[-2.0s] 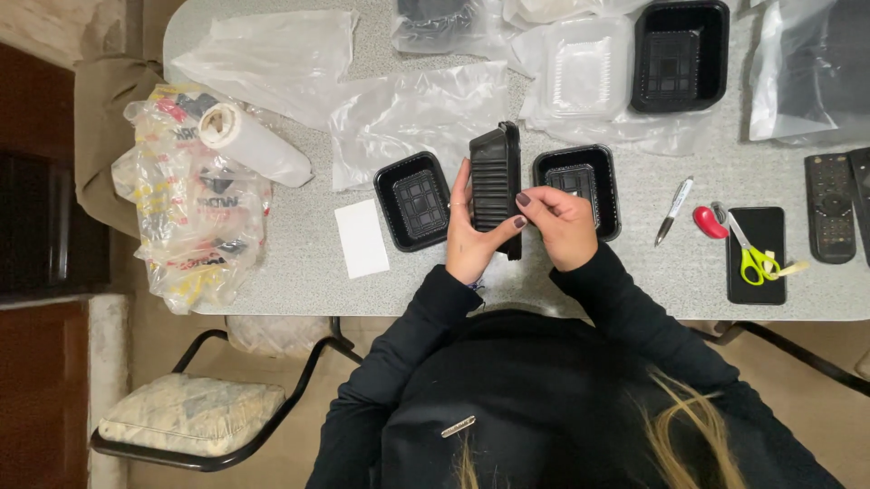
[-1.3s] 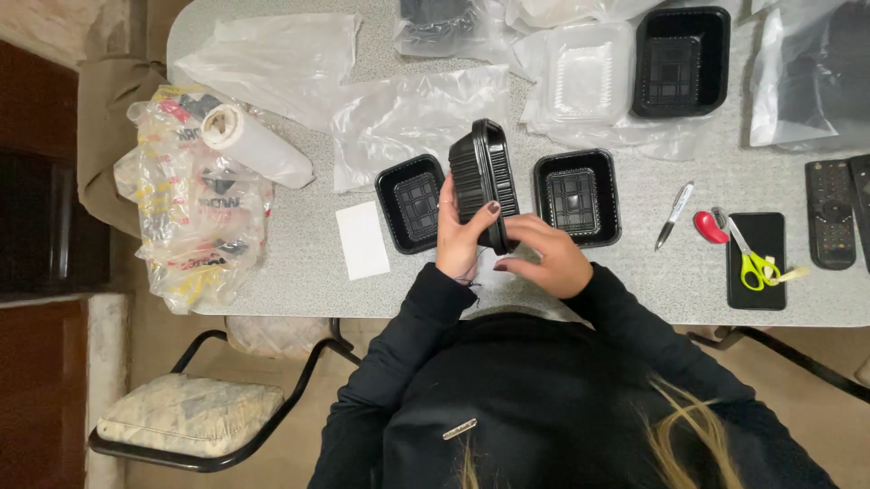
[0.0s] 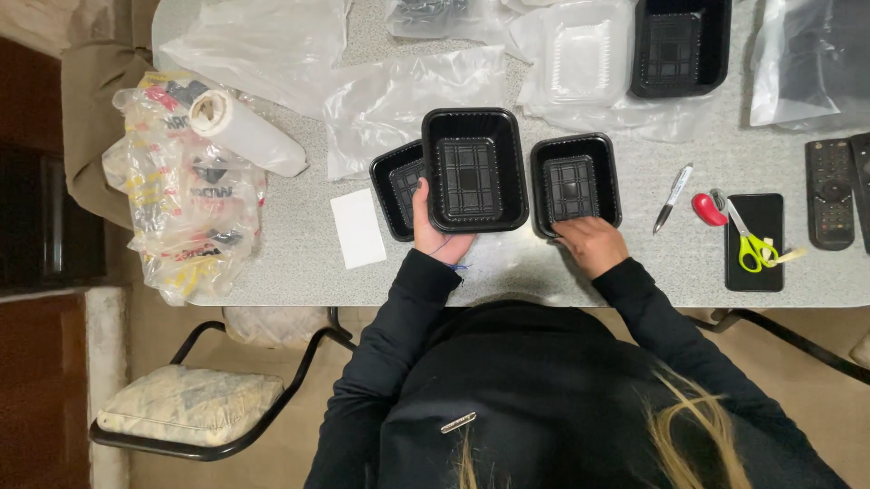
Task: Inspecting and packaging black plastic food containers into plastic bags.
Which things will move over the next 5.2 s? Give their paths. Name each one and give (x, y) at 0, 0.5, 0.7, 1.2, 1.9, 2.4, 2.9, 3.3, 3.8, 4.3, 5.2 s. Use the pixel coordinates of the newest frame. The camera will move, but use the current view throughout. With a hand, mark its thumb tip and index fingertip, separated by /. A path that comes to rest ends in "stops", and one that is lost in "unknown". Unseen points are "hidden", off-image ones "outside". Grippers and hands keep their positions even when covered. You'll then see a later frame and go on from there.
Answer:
stack of black plastic containers: (474, 170) (483, 167) (487, 161) (484, 164) (483, 168) (492, 172) (471, 169) (438, 173) (455, 176) (460, 180) (485, 181)
black plastic container: hidden hidden hidden hidden hidden hidden (516, 169) (573, 135) (568, 143) (593, 168) (574, 184)
left hand: (420, 178)/(460, 163) (434, 177)/(472, 163) (456, 176)/(474, 162) (470, 179)/(471, 161) (502, 197)/(454, 151) (524, 214)/(457, 149) (503, 205)/(449, 148) (441, 196)/(415, 156) (454, 199)/(432, 159) (458, 199)/(437, 161) (509, 218)/(455, 158)
right hand: (558, 239)/(556, 226) (553, 202)/(554, 186) (503, 227)/(500, 208) (509, 218)/(503, 214) (526, 204)/(515, 203) (526, 189)/(520, 198) (545, 183)/(541, 192) (620, 142)/(608, 138) (619, 146)/(598, 141) (558, 197)/(562, 163) (516, 200)/(504, 196)

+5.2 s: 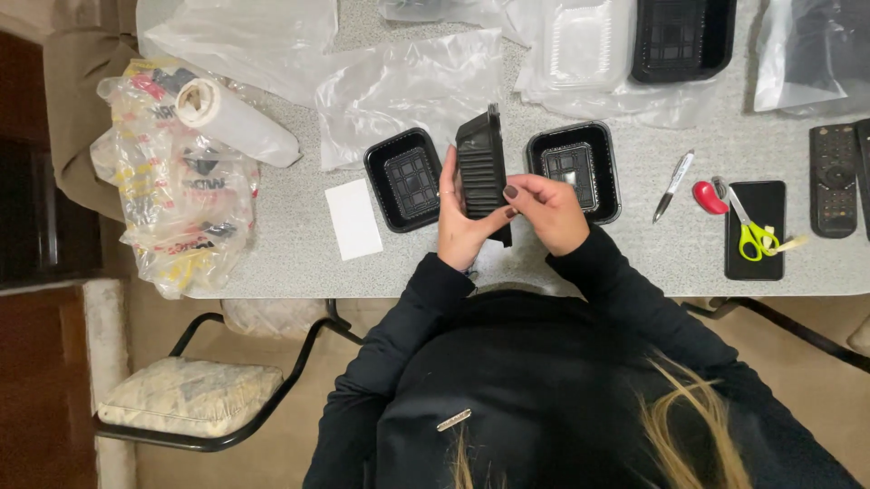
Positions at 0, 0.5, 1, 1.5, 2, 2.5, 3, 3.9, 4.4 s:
stack of black plastic containers: (483, 171) (484, 172) (476, 171) (441, 165) (442, 167) (451, 167) (459, 170) (491, 172) (472, 177)
black plastic container: hidden hidden (511, 171) (572, 148) (562, 133) (586, 167) (570, 177) stops
left hand: (508, 209)/(451, 147) (517, 216)/(451, 149) (509, 210)/(448, 147) (460, 196)/(412, 148) (462, 197)/(419, 147) (466, 198)/(423, 147) (478, 202)/(431, 148) (520, 217)/(458, 148) (502, 211)/(455, 152)
right hand: (515, 190)/(502, 186) (513, 193)/(508, 194) (527, 187)/(523, 179) (596, 147)/(587, 124) (599, 139)/(589, 126) (549, 193)/(553, 152) (524, 190)/(541, 158) (522, 187)/(517, 192) (536, 183)/(530, 189)

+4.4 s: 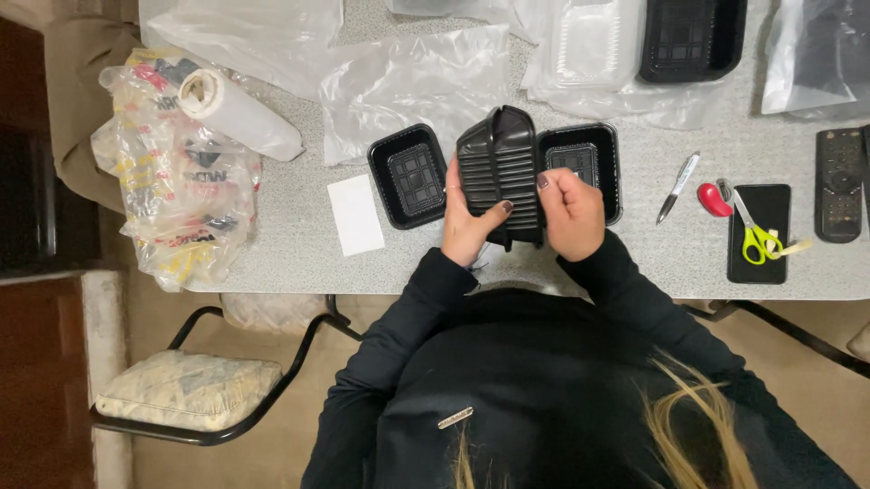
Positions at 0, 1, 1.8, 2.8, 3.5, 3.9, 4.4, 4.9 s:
stack of black plastic containers: (478, 171) (463, 171) (469, 174) (503, 173) (485, 166) (489, 161) (493, 158) (490, 150)
black plastic container: (518, 174) (575, 143) (582, 172) stops
left hand: (508, 207)/(462, 146) (465, 196)/(443, 150) (473, 198)/(450, 153) (526, 214)/(471, 143) (507, 193)/(459, 134) (506, 190)/(458, 132) (507, 193)/(453, 132) (507, 193)/(447, 133)
right hand: (543, 179)/(538, 185) (599, 141)/(581, 138) (533, 185)/(550, 159) (528, 187)/(520, 189) (519, 205)/(505, 185) (515, 214)/(506, 179) (531, 188)/(522, 170) (529, 191)/(525, 170)

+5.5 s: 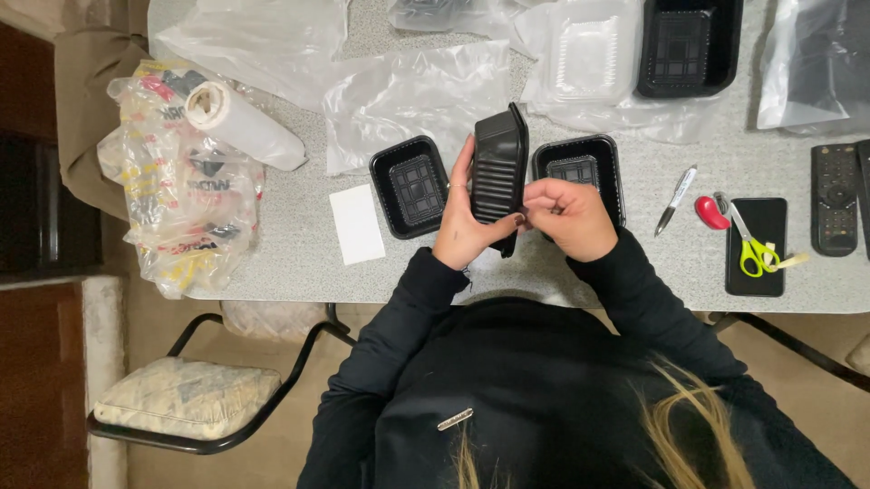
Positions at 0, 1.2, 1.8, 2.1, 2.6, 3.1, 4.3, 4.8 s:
stack of black plastic containers: (499, 173) (463, 172) (468, 177) (479, 172) (536, 141) (627, 114) (592, 185) (592, 185)
black plastic container: hidden (622, 132) (579, 178) (582, 176) (582, 176) (582, 176) hidden hidden
stack of black plastic containers: (411, 186) (411, 186) (411, 186) (411, 186) (411, 186) (418, 176) (445, 159) (443, 173)
left hand: (518, 219)/(467, 137) (424, 181)/(449, 167) (428, 186)/(452, 173) (461, 185)/(467, 163) (467, 223)/(438, 179) (439, 233)/(440, 214) (471, 207)/(462, 199) (486, 215)/(468, 215)
right hand: (529, 209)/(516, 202) (597, 171)/(600, 147) (528, 200)/(553, 186) (509, 229)/(517, 187) (576, 192)/(570, 159) (621, 177)/(628, 157) (489, 210)/(500, 152) (482, 203)/(489, 154)

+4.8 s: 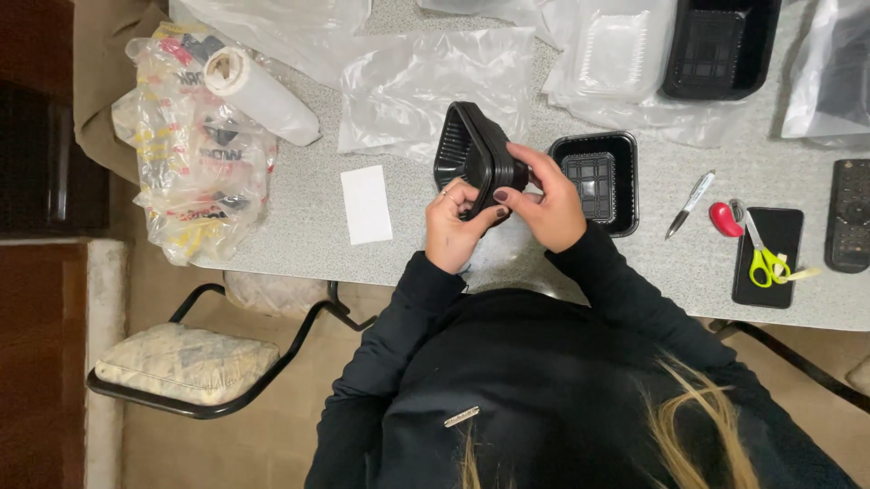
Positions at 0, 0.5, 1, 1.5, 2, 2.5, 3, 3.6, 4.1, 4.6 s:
stack of black plastic containers: (481, 160) (510, 157) (589, 134) (596, 148) (519, 179) (525, 177) (543, 183) (558, 168) (540, 159) (516, 164)
black plastic container: hidden (467, 151) (408, 133) (448, 166) stops
black plastic container: hidden hidden hidden hidden hidden hidden hidden hidden (617, 142) (630, 116)
left hand: (503, 208)/(484, 206) (494, 198)/(487, 197) (425, 182)/(426, 168) (465, 215)/(458, 191) (485, 211)/(487, 153) (520, 210)/(493, 145) (554, 223)/(483, 141) (556, 226)/(496, 135) (548, 215)/(495, 134) (514, 198)/(492, 153)
right hand: (500, 195)/(511, 145) (507, 188)/(519, 145) (634, 165)/(625, 144) (639, 178)/(621, 150) (572, 206)/(550, 187) (593, 199)/(588, 183) (574, 206)/(565, 195) (568, 193)/(561, 193) (582, 190)/(574, 190) (588, 237)/(591, 223)

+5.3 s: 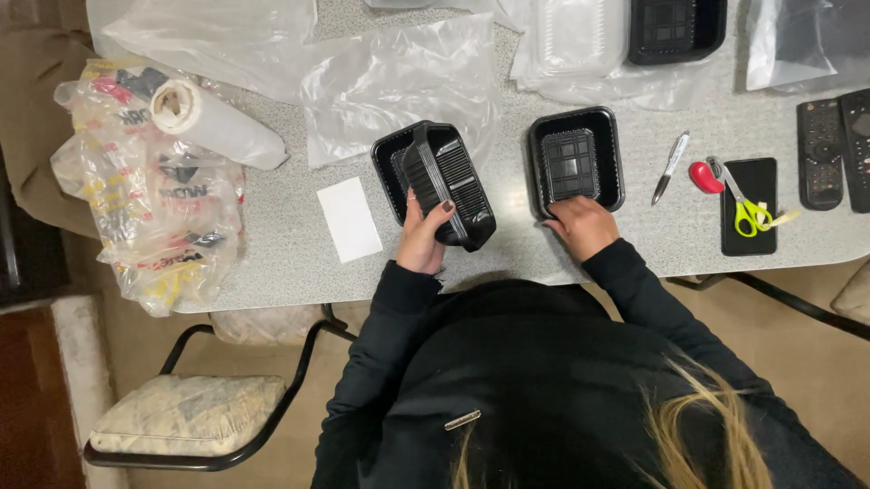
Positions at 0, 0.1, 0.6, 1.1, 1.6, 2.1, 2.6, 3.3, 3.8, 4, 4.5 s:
stack of black plastic containers: (444, 185) (452, 179) (473, 156) (483, 158) (474, 161) (418, 180) (424, 172) (428, 172) (428, 175) (439, 175) (457, 165)
black plastic container: (576, 163) (570, 183) (570, 183) (570, 183) (570, 183) (570, 183) (570, 183) hidden hidden hidden hidden
black plastic container: hidden hidden hidden hidden (514, 158) (565, 145) (564, 125) (582, 156) (572, 158) (561, 142) (556, 145)
left hand: (448, 205)/(429, 170) (456, 197)/(435, 163) (505, 194)/(437, 130) (521, 207)/(442, 132) (513, 208)/(440, 133) (420, 204)/(397, 162) (426, 200)/(406, 159) (429, 201)/(407, 157) (431, 204)/(409, 158) (441, 204)/(417, 157) (492, 210)/(423, 141)
right hand: (547, 223)/(552, 208) (539, 221)/(548, 198) (520, 201)/(510, 195) (523, 185)/(520, 184) (541, 177)/(538, 179) (597, 141)/(588, 128) (621, 119)/(596, 118) (546, 184)/(550, 155) (525, 181)/(543, 155) (514, 165)/(532, 139) (498, 193)/(487, 191)

